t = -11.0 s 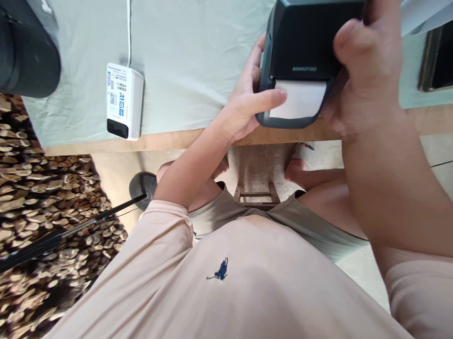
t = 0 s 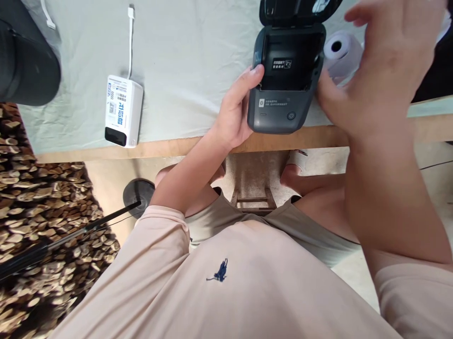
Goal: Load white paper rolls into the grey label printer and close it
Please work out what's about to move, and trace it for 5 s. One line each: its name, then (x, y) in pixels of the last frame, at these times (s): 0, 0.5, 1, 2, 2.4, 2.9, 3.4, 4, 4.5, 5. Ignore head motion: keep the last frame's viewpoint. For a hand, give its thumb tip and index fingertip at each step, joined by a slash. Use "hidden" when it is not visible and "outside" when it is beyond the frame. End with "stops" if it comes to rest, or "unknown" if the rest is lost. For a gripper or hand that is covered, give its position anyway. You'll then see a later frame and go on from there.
white paper roll with narrow core: (341, 55) (338, 45) (333, 28) (305, 56) (302, 71) (282, 78) (288, 83) (286, 89) (287, 91) (285, 95)
left hand: (264, 66)/(289, 69) (264, 67)/(285, 65) (269, 75)/(280, 69) (270, 76)/(286, 64) (272, 78)/(284, 70) (267, 69)/(279, 70) (273, 87)/(275, 54) (255, 86)/(270, 55) (260, 97)/(284, 52) (206, 107)/(236, 92)

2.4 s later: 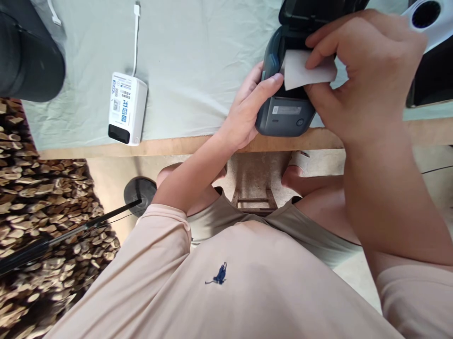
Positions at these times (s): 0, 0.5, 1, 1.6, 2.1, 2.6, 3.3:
white paper roll with narrow core: (309, 70) (289, 77) (294, 82) (292, 89) (293, 90) (292, 94) (287, 111)
left hand: (278, 77)/(291, 69) (273, 67)/(286, 69) (278, 86)/(282, 52) (261, 85)/(276, 54) (265, 96)/(290, 50) (210, 105)/(239, 91) (251, 66)/(266, 18)
right hand: (316, 82)/(309, 63) (287, 118)/(290, 94) (328, 74)/(357, 13) (287, 117)/(338, 23) (288, 117)/(336, 28) (287, 120)/(327, 26) (291, 116)/(333, 17)

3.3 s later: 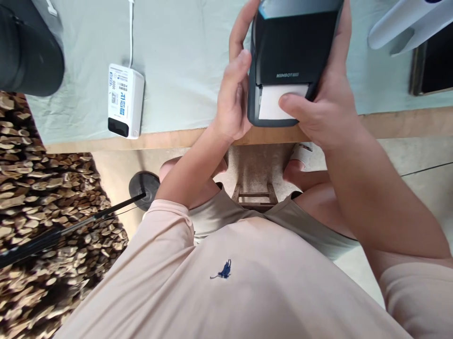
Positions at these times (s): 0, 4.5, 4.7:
grey label printer: (292, 62) (275, 60) (275, 57)
white paper roll with narrow core: (282, 100) (328, 34) (332, 45)
left hand: (243, 52)/outside (249, 54)/(270, 32) (251, 53)/(270, 49)
right hand: (285, 104)/outside (319, 60)/(340, 7) (367, 42)/outside

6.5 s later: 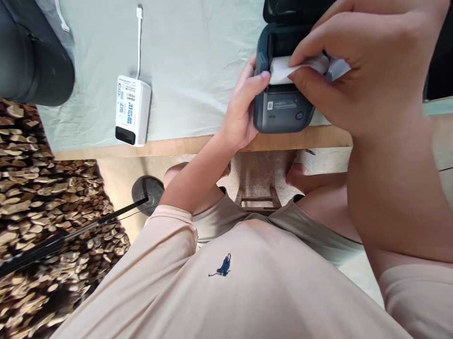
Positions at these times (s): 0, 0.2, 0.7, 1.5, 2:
white paper roll with wide core: (297, 68) (284, 74) (294, 89) (287, 109) (277, 121)
left hand: (268, 71)/(286, 54) (271, 75)/(280, 58) (277, 99)/(284, 53) (274, 84)/(282, 41) (271, 82)/(287, 45)
right hand: (305, 70)/(293, 62) (296, 97)/(283, 85) unknown

